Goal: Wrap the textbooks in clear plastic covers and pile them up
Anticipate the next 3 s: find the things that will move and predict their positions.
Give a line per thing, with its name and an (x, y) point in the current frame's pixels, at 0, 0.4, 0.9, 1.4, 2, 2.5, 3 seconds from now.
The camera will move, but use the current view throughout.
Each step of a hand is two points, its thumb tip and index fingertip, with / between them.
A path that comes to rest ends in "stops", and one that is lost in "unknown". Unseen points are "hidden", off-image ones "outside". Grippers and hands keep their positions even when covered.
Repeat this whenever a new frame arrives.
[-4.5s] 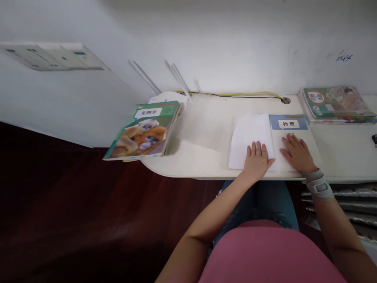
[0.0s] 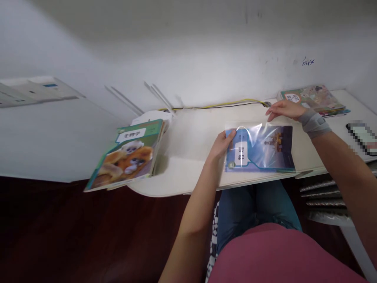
left hand: (236, 132)/(238, 134) (240, 137)/(233, 143) (240, 138)/(235, 142) (233, 132)/(230, 128) (234, 127)/(232, 129) (235, 126)/(232, 128) (231, 127)/(227, 122)
right hand: (267, 110)/(267, 116) (239, 125)/(239, 127) (241, 128)/(241, 131) (256, 130)/(252, 126) (287, 129)/(287, 133) (284, 125)/(283, 125) (278, 119)/(278, 118)

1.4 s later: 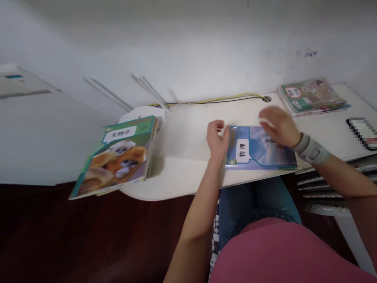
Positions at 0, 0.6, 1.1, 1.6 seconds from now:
left hand: (234, 129)/(230, 124) (233, 124)/(232, 126) (234, 122)/(231, 125) (230, 123)/(225, 118)
right hand: (259, 127)/(254, 122) (288, 125)/(288, 129) (285, 121)/(283, 121) (278, 115)/(278, 114)

